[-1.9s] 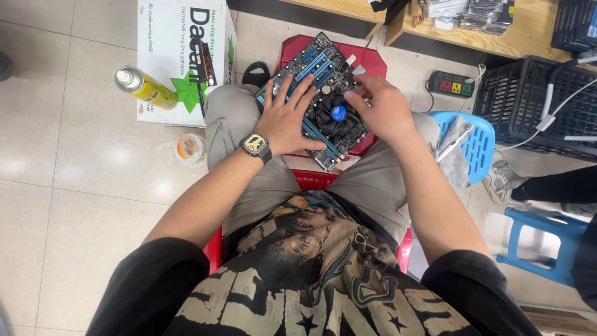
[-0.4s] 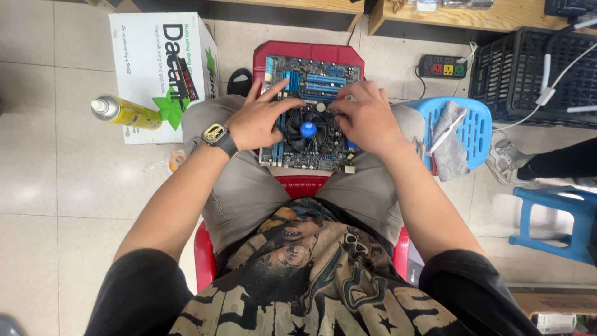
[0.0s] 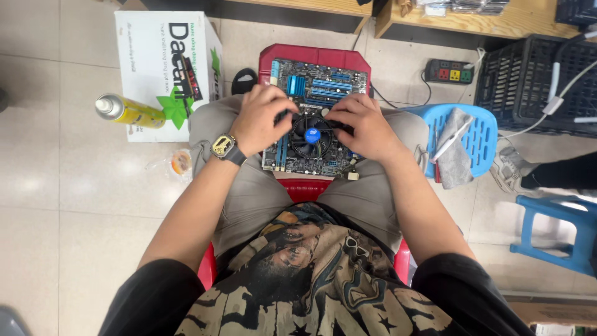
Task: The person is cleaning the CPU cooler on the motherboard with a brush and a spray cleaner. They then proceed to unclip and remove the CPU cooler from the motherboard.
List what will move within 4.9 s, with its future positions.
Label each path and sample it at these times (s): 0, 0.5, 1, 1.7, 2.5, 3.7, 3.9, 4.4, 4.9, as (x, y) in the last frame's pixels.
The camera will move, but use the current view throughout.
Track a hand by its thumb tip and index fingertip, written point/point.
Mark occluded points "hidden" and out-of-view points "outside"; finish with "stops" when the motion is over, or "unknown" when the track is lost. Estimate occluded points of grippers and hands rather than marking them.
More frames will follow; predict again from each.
left hand: (293, 121)/(293, 115) (291, 125)/(295, 118) (292, 125)/(298, 118) (338, 122)/(333, 117) (344, 131)/(335, 116) (300, 112)/(297, 113) (295, 123)/(301, 115) (293, 121)/(298, 114) (296, 121)/(305, 114)
right hand: (336, 130)/(329, 122) (335, 130)/(331, 123) (339, 120)/(334, 114) (358, 101)/(360, 90) (353, 106)/(353, 95) (347, 120)/(345, 105) stops

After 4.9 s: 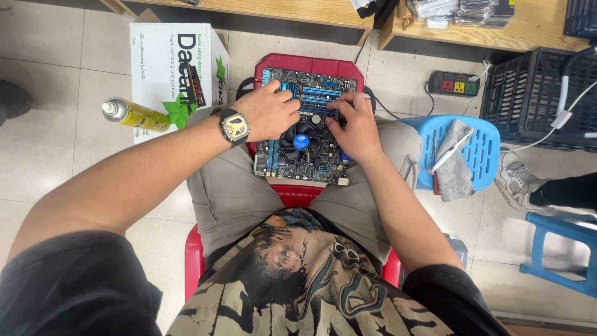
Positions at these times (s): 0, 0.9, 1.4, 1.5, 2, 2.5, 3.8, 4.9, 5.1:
black CPU cooler with blue label: (300, 143) (298, 142) (297, 143) (296, 144) (295, 143) (294, 143) (294, 150) (314, 178) (308, 178)
left hand: (285, 126)/(293, 119) (281, 131)/(290, 121) (280, 131)/(287, 122) (280, 132)/(286, 122) (278, 132)/(285, 121) (280, 132)/(288, 121) (274, 132)/(281, 119) (291, 169)/(298, 152) (286, 162)/(295, 144)
right hand: (331, 124)/(330, 112) (325, 135)/(318, 127) (323, 133)/(315, 125) (322, 135)/(315, 127) (320, 133)/(310, 124) (308, 128)/(302, 119) (283, 170)/(289, 127) (343, 191)/(306, 143) (320, 201)/(318, 137)

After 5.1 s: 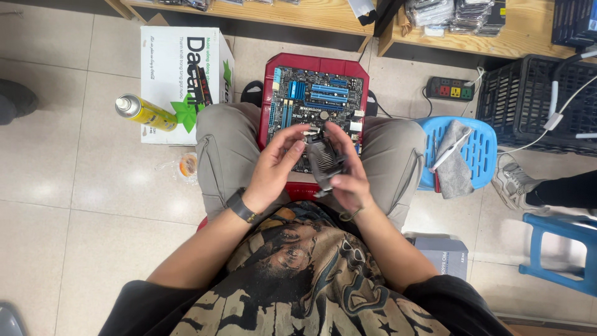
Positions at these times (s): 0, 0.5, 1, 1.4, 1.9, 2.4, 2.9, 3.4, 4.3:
black CPU cooler with blue label: (324, 164) (311, 177) (311, 176) (310, 171) (309, 169) (309, 171) (309, 171) (310, 172) (308, 176)
left hand: (304, 148)/(311, 131) (321, 178)/(320, 146) (329, 195)/(313, 136) (326, 193)/(308, 132) (327, 193)/(310, 131) (328, 197)/(313, 132) (327, 197)/(313, 132) (329, 197)/(316, 133) (316, 213)/(312, 134)
right hand: (335, 186)/(332, 127) (322, 193)/(324, 155) (324, 179)/(325, 167) (322, 175)/(322, 162) (323, 171)/(321, 162) (319, 176)/(321, 164) (318, 177)/(323, 164) (321, 178)/(327, 167) (342, 163)/(338, 153)

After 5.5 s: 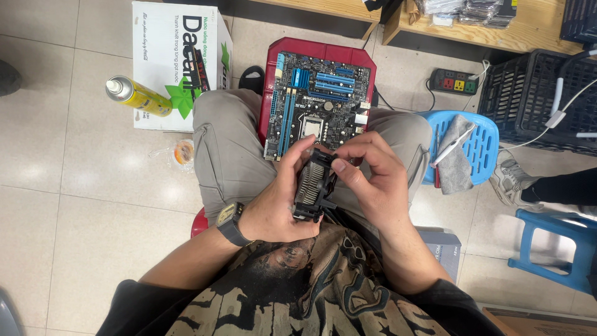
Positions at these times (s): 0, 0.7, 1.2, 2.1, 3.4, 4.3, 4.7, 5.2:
black CPU cooler with blue label: (314, 184) (315, 184) (313, 184) (308, 175) (294, 135) stops
left hand: (323, 222)/(313, 137) (320, 221)/(313, 139) (319, 222)/(308, 134) (310, 204)/(308, 131) (318, 159)/(269, 102) (315, 165)/(271, 106) stops
right hand: (338, 164)/(337, 160) (340, 158)/(337, 163) (336, 164)/(336, 156) (344, 157)/(338, 147) (307, 187)/(304, 189) (310, 188)/(312, 198) (307, 191)/(313, 197) (308, 189)/(318, 197)

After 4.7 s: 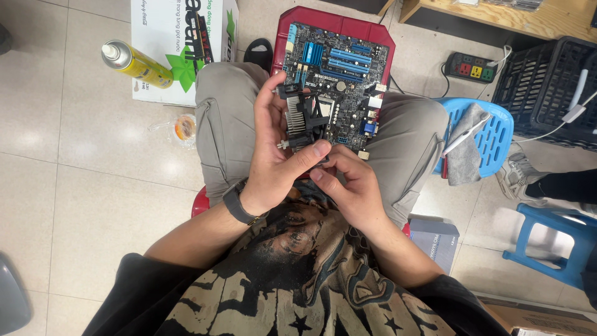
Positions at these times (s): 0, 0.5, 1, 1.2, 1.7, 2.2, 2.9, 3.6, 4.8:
left hand: (326, 147)/(284, 81) (326, 148)/(285, 81) (325, 147)/(281, 79) (325, 146)/(281, 77) (299, 114)/(290, 85) (294, 98)/(314, 110) (297, 100)/(315, 92) (270, 103)/(313, 96) (273, 94)/(321, 96)
right hand: (316, 175)/(322, 182) (318, 174)/(327, 183) (318, 174)/(319, 183) (319, 174)/(317, 184) (315, 171)/(315, 167) (310, 169)/(310, 155) (318, 157)/(306, 152) (365, 149)/(366, 143) (344, 154)/(342, 145)

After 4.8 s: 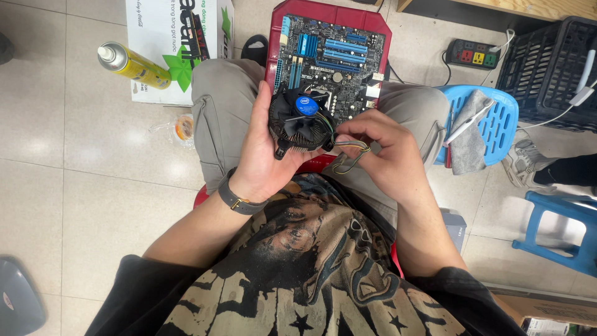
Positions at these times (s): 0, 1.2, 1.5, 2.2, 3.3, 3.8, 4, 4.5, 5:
black CPU cooler with blue label: (301, 119) (297, 119) (295, 118) (298, 118) (344, 148) (479, 147) (515, 141) (509, 156) (510, 138)
left hand: (266, 90)/(315, 90) (261, 93)/(310, 93) (259, 93)/(301, 88) (258, 90)/(305, 86) (325, 132)/(345, 97) (326, 154)/(329, 130) (286, 150)/(284, 130) (263, 146)/(267, 140) (269, 145)/(273, 141)
right hand: (342, 149)/(339, 139) (341, 145)/(336, 132) (343, 142)/(338, 132) (333, 137)/(339, 131) (380, 153)/(349, 123) (498, 151)/(474, 148) (541, 149)/(510, 151) (525, 159)/(509, 162) (532, 143)/(505, 146)

